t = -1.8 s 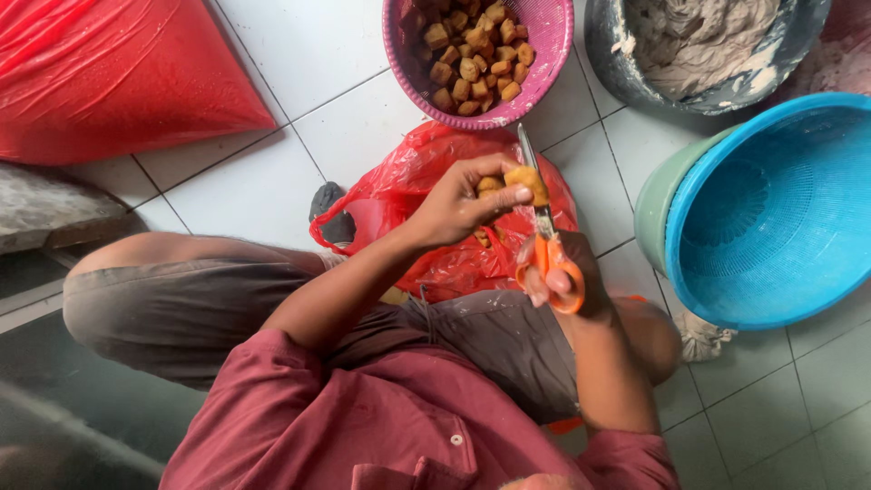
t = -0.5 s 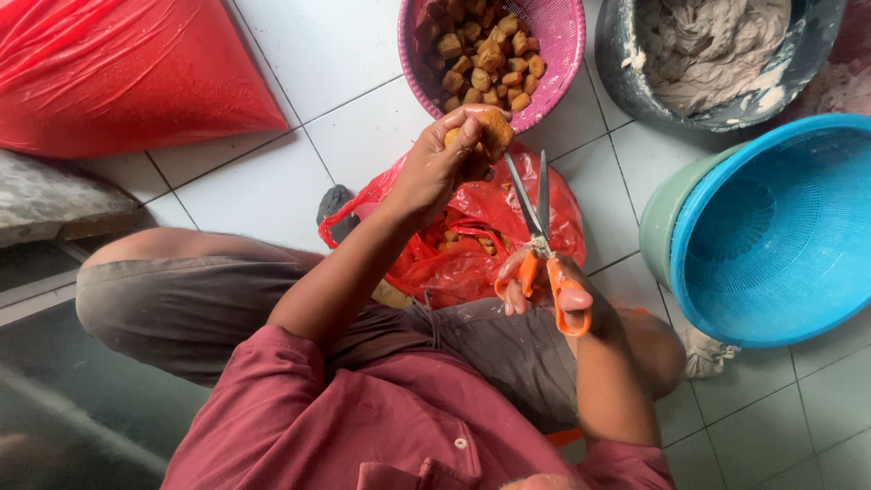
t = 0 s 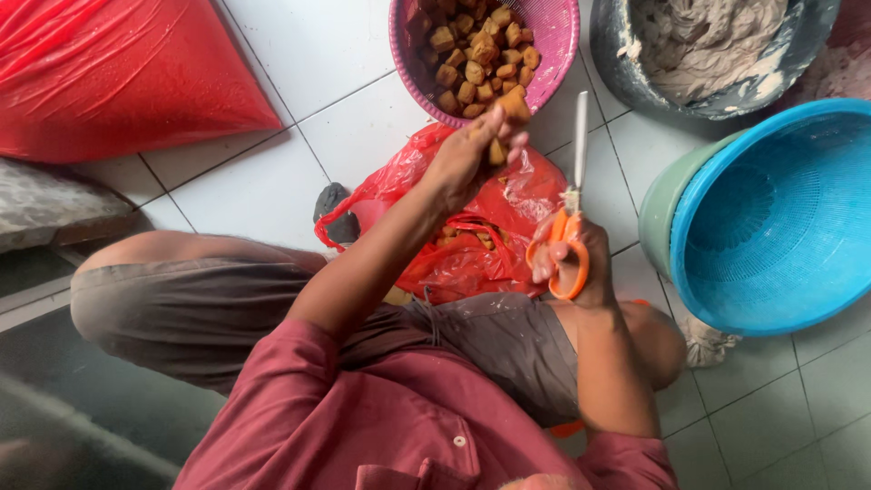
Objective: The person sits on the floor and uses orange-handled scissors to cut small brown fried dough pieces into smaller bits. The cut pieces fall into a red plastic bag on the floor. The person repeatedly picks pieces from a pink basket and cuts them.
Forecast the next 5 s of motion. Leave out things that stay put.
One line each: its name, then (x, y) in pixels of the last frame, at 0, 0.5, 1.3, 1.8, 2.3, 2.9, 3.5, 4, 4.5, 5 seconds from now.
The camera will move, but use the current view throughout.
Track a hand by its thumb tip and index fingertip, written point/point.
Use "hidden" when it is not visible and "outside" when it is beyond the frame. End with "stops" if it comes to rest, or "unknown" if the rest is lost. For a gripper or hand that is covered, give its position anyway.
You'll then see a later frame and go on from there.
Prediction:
orange-handled scissors: (572, 207) (605, 188) (533, 241) (571, 206) (530, 232) (579, 207) (592, 190) (591, 185) (588, 181) (587, 172)
brown fried dough piece: (497, 152) (550, 208) (499, 142) (485, 60) hidden hidden hidden hidden hidden hidden
brown fried dough piece: hidden (516, 202) (461, 152) (502, 126) (499, 97) hidden hidden hidden hidden hidden
left hand: (508, 116)/(521, 120) (548, 208)/(559, 200) (485, 134)/(511, 129) (502, 77)/(539, 82) (482, 90)/(507, 60) (464, 100)/(459, 107) (452, 232)/(446, 213) (448, 219)/(445, 202) (462, 191)/(443, 191) (455, 215)/(448, 213)
right hand: (558, 243)/(552, 243) (568, 212)/(569, 209) (585, 291)/(502, 272) (573, 255)/(544, 239) (571, 282)/(500, 264) (571, 243)/(550, 236) (573, 243)/(557, 222) (566, 227)/(555, 215) (565, 226)/(554, 215) (568, 211)/(552, 200)

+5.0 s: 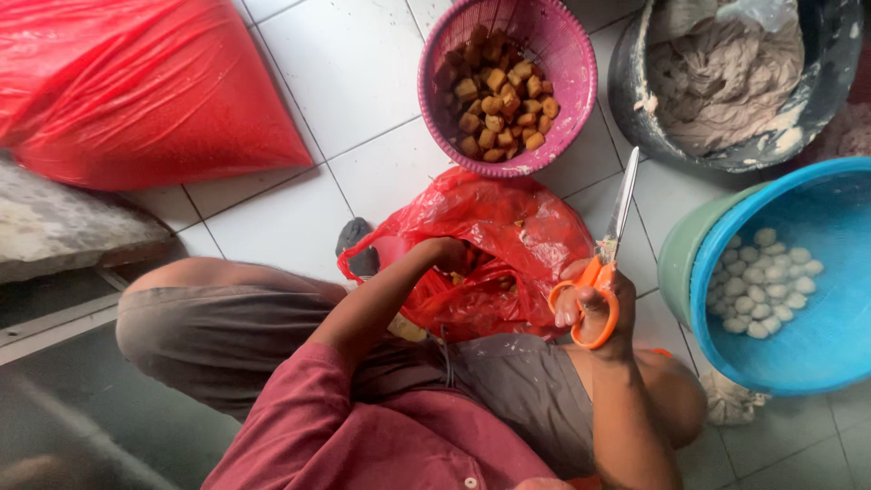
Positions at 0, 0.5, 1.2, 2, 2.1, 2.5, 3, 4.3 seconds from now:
orange-handled scissors: (606, 252) (574, 284) (574, 301) (616, 272) (612, 268) (602, 268) (592, 269) (563, 304)
brown fried dough piece: hidden (531, 155) (565, 248) hidden hidden hidden hidden hidden
brown fried dough piece: hidden hidden hidden hidden hidden hidden (538, 207) (558, 232)
left hand: (474, 274)/(468, 272) (524, 162)/(532, 147) (566, 255)/(566, 248) (480, 268)/(471, 246) (483, 267)/(460, 235) (477, 275)/(467, 261) (537, 209)/(549, 211) (549, 242)/(551, 233)
right hand: (587, 290)/(571, 275) (619, 348)/(528, 301) (589, 340)/(542, 318) (601, 321)/(581, 299) (597, 316)/(576, 298) (589, 309)/(569, 293) (581, 314)/(558, 296) (589, 358)/(523, 320)

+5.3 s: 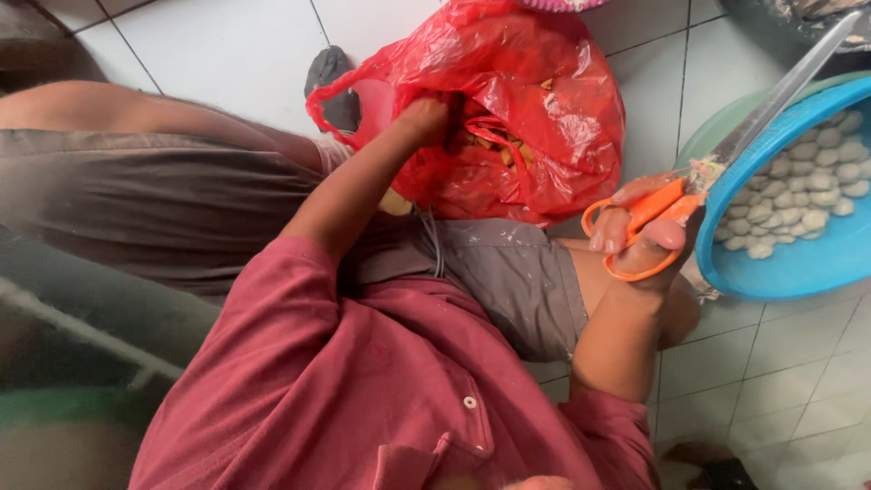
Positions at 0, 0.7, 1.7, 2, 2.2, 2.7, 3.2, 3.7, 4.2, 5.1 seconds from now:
orange-handled scissors: (702, 174) (677, 160) (587, 201) (594, 201) (589, 190) (588, 187) (648, 163) (666, 161) (678, 225) (598, 205)
brown fried dough piece: hidden hidden (589, 20) (593, 118) (607, 122) (591, 105) hidden hidden hidden hidden
brown fried dough piece: hidden hidden hidden hidden hidden hidden hidden hidden (568, 79) (619, 59)
left hand: (460, 127)/(453, 114) (455, 147)/(453, 136) (578, 24)/(592, 5) (586, 137)/(582, 111) (600, 142)/(594, 107) (573, 101)/(581, 77) (504, 94)/(512, 86) (466, 136)/(472, 112) (563, 95)/(584, 76) (614, 75)/(625, 59)
right hand: (676, 252)/(629, 203) (648, 224)/(622, 187) (617, 273)/(527, 221) (613, 272)/(535, 226) (571, 221)/(553, 202) (581, 212)/(564, 197) (595, 204)/(591, 185) (589, 172)/(617, 160) (638, 274)/(597, 195) (640, 270)/(520, 222)

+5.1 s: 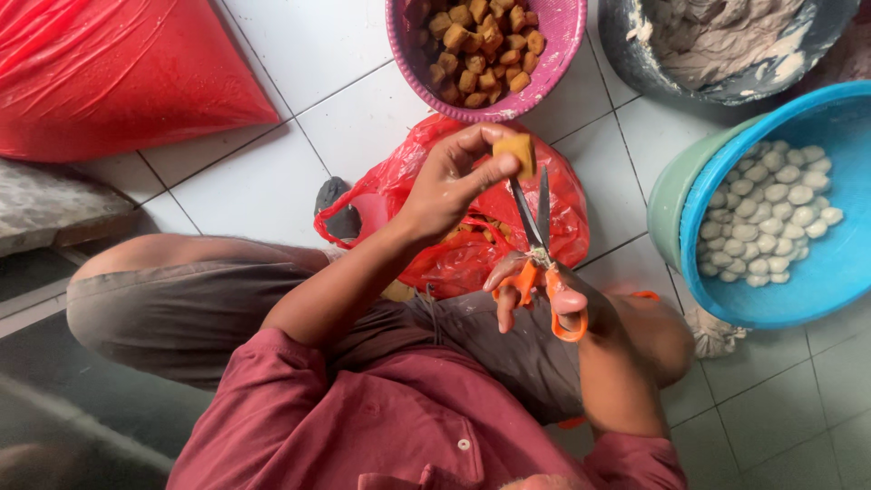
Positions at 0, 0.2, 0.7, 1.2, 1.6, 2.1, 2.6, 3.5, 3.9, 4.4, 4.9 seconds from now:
orange-handled scissors: (539, 256) (544, 257) (571, 235) (548, 201) (573, 192) (591, 184) (532, 237) (540, 246) (555, 211) (556, 201) (533, 195)
brown fried dough piece: (514, 154) (530, 186) hidden hidden hidden hidden hidden hidden hidden hidden hidden
brown fried dough piece: hidden hidden hidden hidden hidden hidden (472, 107) (518, 188) (496, 122) hidden hidden
left hand: (513, 164)/(521, 153) (527, 197)/(532, 186) (485, 124)/(476, 115) (449, 228)/(449, 200) (451, 228)/(446, 207) (452, 224)/(447, 216) (456, 110)/(473, 86) (518, 203)/(537, 167) (496, 126)/(497, 97) (460, 236)/(447, 209) (466, 217)/(446, 215)
right hand: (579, 297)/(488, 283) (559, 307)/(502, 286) (575, 261)/(532, 281) (509, 245)/(524, 221) (543, 234)/(543, 213) (558, 231)/(551, 202) (579, 299)/(492, 256) (532, 275)/(513, 252) (542, 248)/(526, 232) (536, 244)/(526, 223) (531, 218)/(506, 217)

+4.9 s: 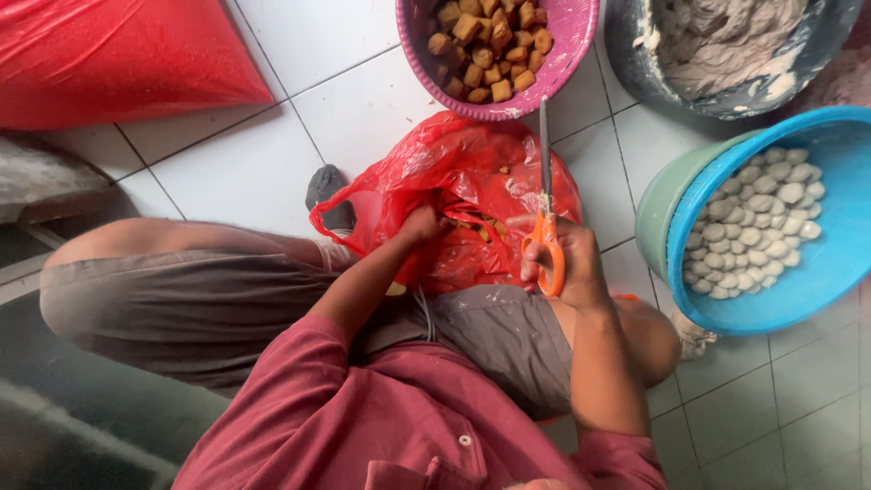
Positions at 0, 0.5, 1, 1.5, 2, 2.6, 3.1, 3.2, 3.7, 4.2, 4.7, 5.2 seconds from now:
orange-handled scissors: (546, 208) (546, 209) (545, 252) (545, 252) (550, 252) (586, 194) (546, 239) (541, 244) (543, 253) (608, 232) (587, 220) (584, 213)
brown fried dough piece: hidden hidden (497, 123) (499, 139) (515, 162) (478, 76) hidden hidden hidden hidden hidden hidden
brown fried dough piece: hidden hidden hidden hidden hidden (548, 202) (501, 113) (497, 108) (527, 174) hidden hidden hidden
left hand: (466, 220)/(445, 215) (433, 239)/(428, 236) (484, 123)/(491, 74) (496, 141)/(487, 75) (517, 169)/(509, 90) (546, 194)/(558, 154) (488, 123)/(495, 112) (484, 119)/(490, 108) (521, 177)/(526, 172) (468, 122)/(462, 109) (456, 231)/(438, 192) (460, 229)/(461, 225)
right hand: (542, 232)/(516, 228) (532, 250)/(517, 236) (594, 311)/(490, 265) (594, 310)/(493, 270) (605, 311)/(499, 279) (550, 226)/(547, 222) (583, 296)/(505, 261) (582, 301)/(500, 265) (594, 310)/(498, 278) (593, 291)/(554, 262) (586, 275)/(558, 256) (569, 260)/(540, 247)

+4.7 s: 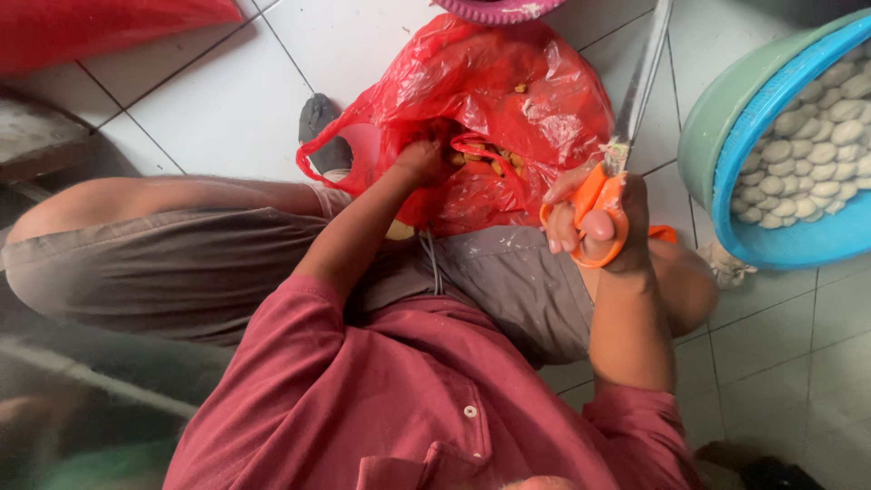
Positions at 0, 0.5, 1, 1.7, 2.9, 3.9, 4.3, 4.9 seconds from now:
orange-handled scissors: (615, 157) (612, 148) (542, 209) (646, 133) (597, 149) (538, 206) (581, 159) (613, 137)
brown fried dough piece: hidden hidden (489, 43) hidden outside hidden hidden hidden
brown fried dough piece: hidden hidden hidden hidden (503, 81) (486, 44) (524, 54) hidden
left hand: (467, 163)/(445, 117) (469, 163)/(470, 158) (472, 38)/(504, 23) (596, 136)/(615, 94) (529, 27)/(547, 5) (471, 34)/(509, 38) (535, 48)/(545, 32) (472, 150)/(458, 117)
right hand: (609, 228)/(576, 201) (588, 211)/(556, 190) (577, 274)/(501, 235) (580, 171)/(585, 168) (564, 200)/(549, 197) (584, 277)/(492, 228) (559, 202)/(537, 201) (581, 186)/(554, 182)

